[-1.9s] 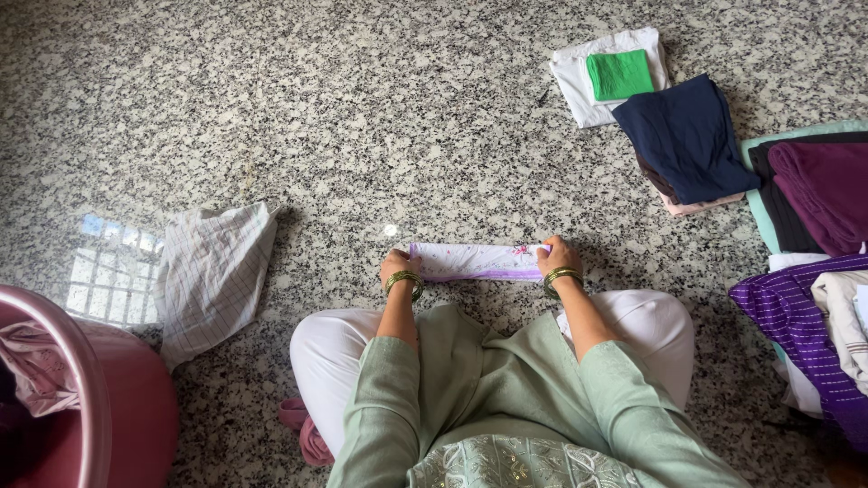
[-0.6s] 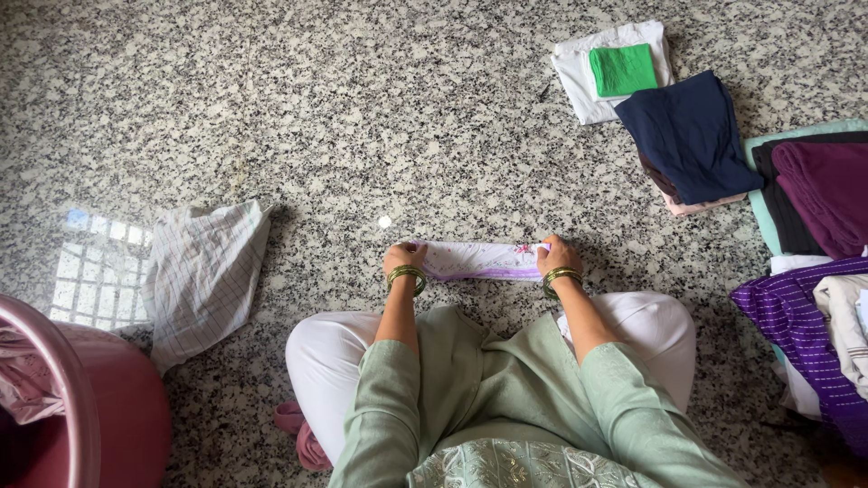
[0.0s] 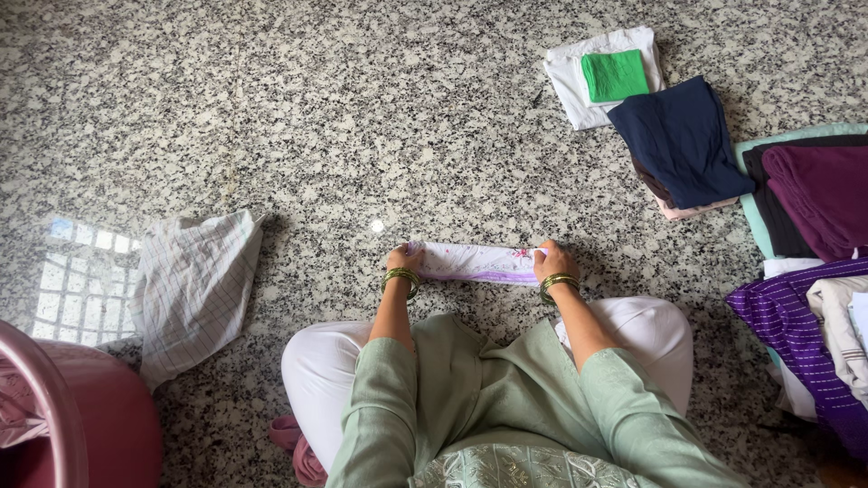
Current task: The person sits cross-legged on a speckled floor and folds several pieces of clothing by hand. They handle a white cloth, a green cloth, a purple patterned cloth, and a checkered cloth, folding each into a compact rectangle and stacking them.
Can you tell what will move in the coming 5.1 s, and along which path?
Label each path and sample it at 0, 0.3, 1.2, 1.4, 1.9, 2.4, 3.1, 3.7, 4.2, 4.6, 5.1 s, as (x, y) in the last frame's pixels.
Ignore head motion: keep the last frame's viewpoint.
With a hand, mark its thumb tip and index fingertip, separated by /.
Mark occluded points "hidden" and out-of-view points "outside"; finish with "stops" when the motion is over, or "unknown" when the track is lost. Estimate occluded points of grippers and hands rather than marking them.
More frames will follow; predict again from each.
white floral handkerchief with purple border: (475, 263) (477, 263) (478, 254) (472, 266) (472, 266) (474, 264) (471, 260) (477, 246) (483, 239) (481, 253) (472, 264)
left hand: (423, 249)/(412, 246) (425, 246)/(417, 254) (416, 243)/(420, 251) (414, 241)/(417, 251) (419, 243)/(415, 243) (421, 238)/(416, 237) (419, 242)/(416, 232) (412, 233)/(399, 212) (487, 254)/(470, 222) (467, 255)/(449, 222) (479, 284)/(484, 260)
right hand: (537, 253)/(543, 250) (531, 250)/(539, 236) (494, 261)/(490, 249) (487, 268)/(487, 260) (503, 258)/(498, 255) (501, 257)/(500, 254) (518, 265)/(510, 263) (507, 293)/(511, 251) (499, 285)/(505, 256) (522, 264)/(528, 245) (516, 272)/(513, 251)

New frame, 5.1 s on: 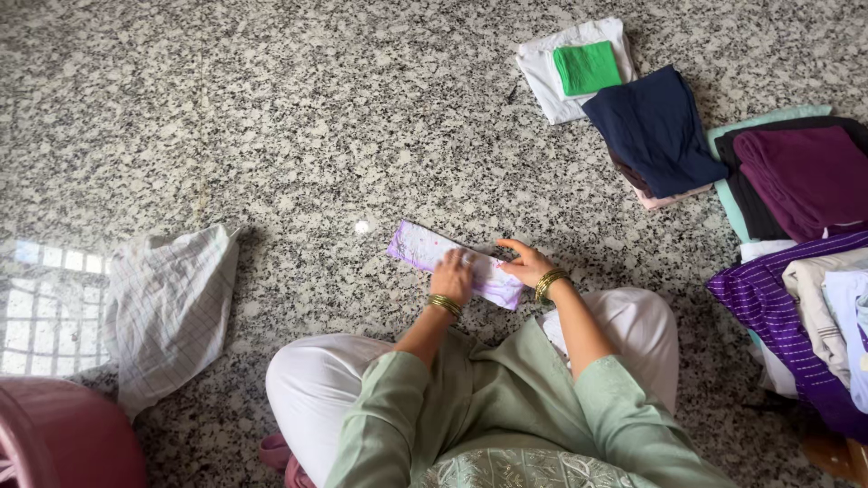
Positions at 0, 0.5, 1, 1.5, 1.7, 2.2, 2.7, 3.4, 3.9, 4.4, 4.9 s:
white floral handkerchief with purple border: (456, 263) (468, 255) (459, 254) (459, 247) (459, 248) (454, 249) (450, 256) (453, 267) (472, 274) (493, 284) (489, 285)
left hand: (464, 282)/(468, 257) (491, 298)/(487, 280) (478, 283)/(470, 277) (471, 272)/(459, 273) (468, 273)/(453, 281) (459, 273)/(449, 279) (459, 276)/(451, 281) (444, 276)/(434, 280) (451, 257)/(446, 266) (485, 270)/(490, 261) (482, 267)/(490, 272)
right hand: (501, 268)/(497, 247) (510, 258)/(497, 262) (486, 264)/(487, 254) (483, 272)/(486, 266) (481, 263)/(492, 263) (476, 255)/(487, 254) (469, 254)/(480, 252) (456, 252)/(466, 238) (472, 263)/(482, 254) (491, 275)/(501, 239) (488, 257)/(485, 268)

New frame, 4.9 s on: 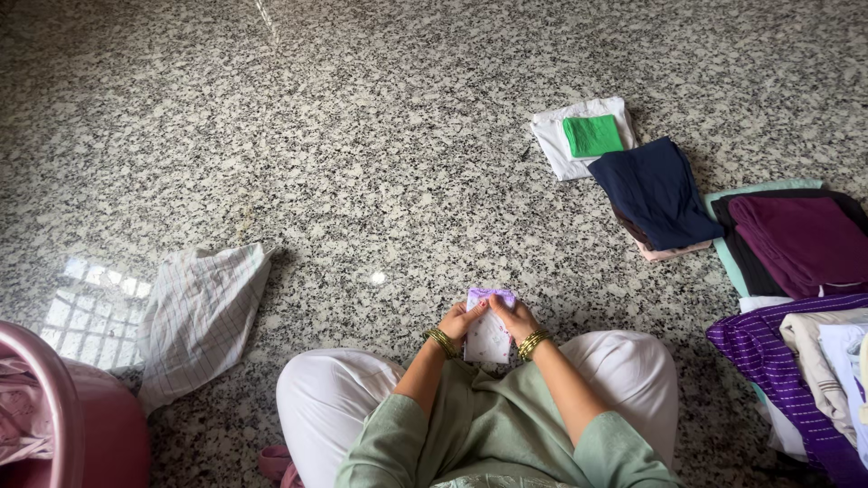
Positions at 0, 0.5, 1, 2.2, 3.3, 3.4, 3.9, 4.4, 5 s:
white floral handkerchief with purple border: (490, 324) (493, 328) (468, 284) (480, 291) (478, 294) (478, 295) (478, 296) (477, 306) (478, 308)
left hand: (484, 305)/(491, 311) (496, 328)/(498, 322) (441, 285)/(435, 273) (471, 310)/(469, 279) (474, 306)/(468, 297) (470, 301)/(464, 294) (470, 298)/(459, 282) (466, 295)/(463, 293) (466, 294)/(462, 294)
right hand: (490, 296)/(487, 308) (490, 302)/(487, 300) (491, 280)/(486, 275) (475, 299)/(476, 295) (473, 303)/(479, 296) (475, 304)/(482, 290) (487, 284)/(498, 286) (488, 295)/(492, 294) (489, 291)/(492, 293)

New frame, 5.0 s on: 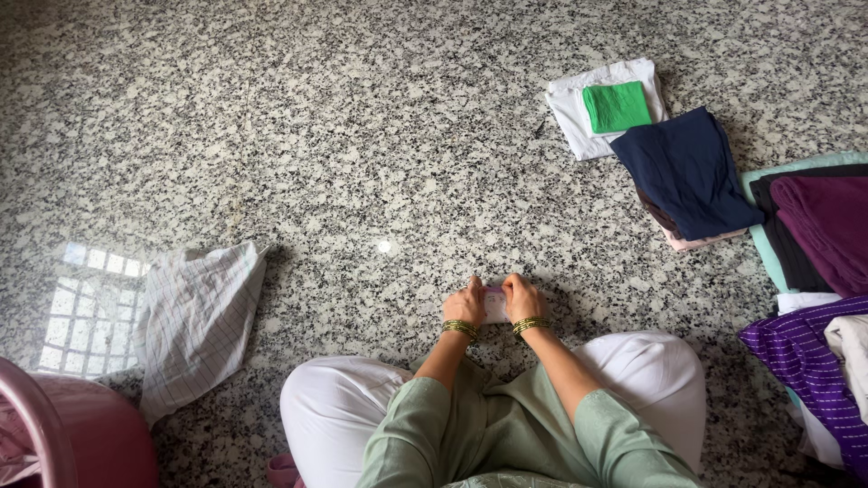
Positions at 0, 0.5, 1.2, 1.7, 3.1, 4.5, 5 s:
white floral handkerchief with purple border: (495, 302) (497, 302) (492, 299) (487, 323) (474, 322) (464, 312) (475, 319)
left hand: (481, 288)/(477, 287) (477, 285)/(470, 284) (473, 286)/(461, 275) (471, 296)/(476, 308) (461, 291)/(475, 307) (443, 287)/(466, 299) (446, 292)/(472, 298)
right hand: (506, 285)/(509, 287) (491, 324)/(486, 286) (504, 308)/(487, 279) (484, 317)/(479, 319) (482, 325)/(474, 348) (471, 333)/(475, 313) (470, 325)/(483, 312)

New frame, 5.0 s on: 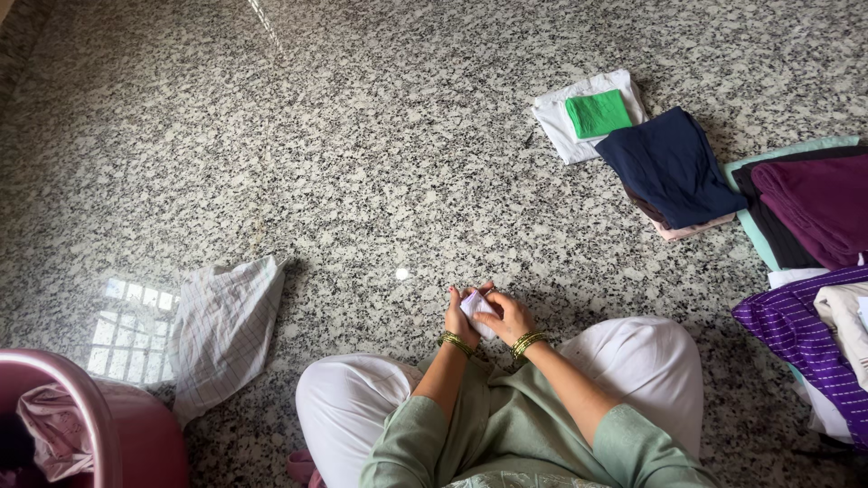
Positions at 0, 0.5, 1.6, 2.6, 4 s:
white floral handkerchief with purple border: (479, 312) (490, 304) (500, 304) (494, 297) (495, 298)
left hand: (451, 288)/(475, 291) (457, 286)/(487, 287) (492, 294)/(500, 300) (508, 310)/(494, 283) (498, 316)/(498, 283)
right hand: (474, 316)/(487, 305) (486, 302)/(502, 295) (505, 287)/(502, 296) (484, 327)/(483, 290) (507, 321)/(505, 281)

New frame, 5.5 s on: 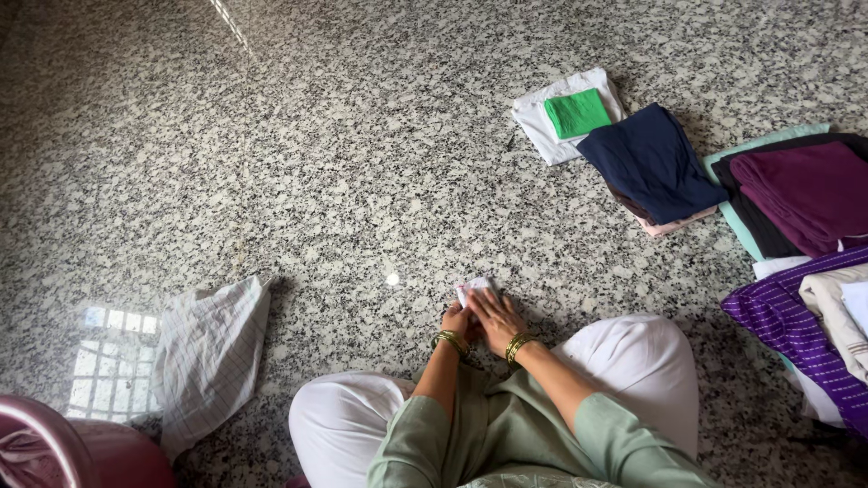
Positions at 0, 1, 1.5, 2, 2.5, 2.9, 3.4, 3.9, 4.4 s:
white floral handkerchief with purple border: (476, 294) (479, 293) (473, 304) (446, 317) (455, 320) (472, 319) (486, 316) (486, 314) (486, 307)
left hand: (472, 296)/(477, 294) (476, 299)/(478, 294) (469, 303)/(476, 301) (415, 295)/(450, 284) (417, 290)/(453, 298) (435, 287)/(458, 296) (458, 286)/(474, 301) (467, 289)/(482, 297) (461, 288)/(475, 292)
right hand: (497, 322)/(468, 290) (460, 332)/(459, 287) (493, 309)/(468, 290) (455, 337)/(447, 310) (450, 340)/(454, 309) (476, 308)/(470, 316) (491, 294)/(488, 317) (497, 288)/(488, 314) (492, 290)/(493, 293)

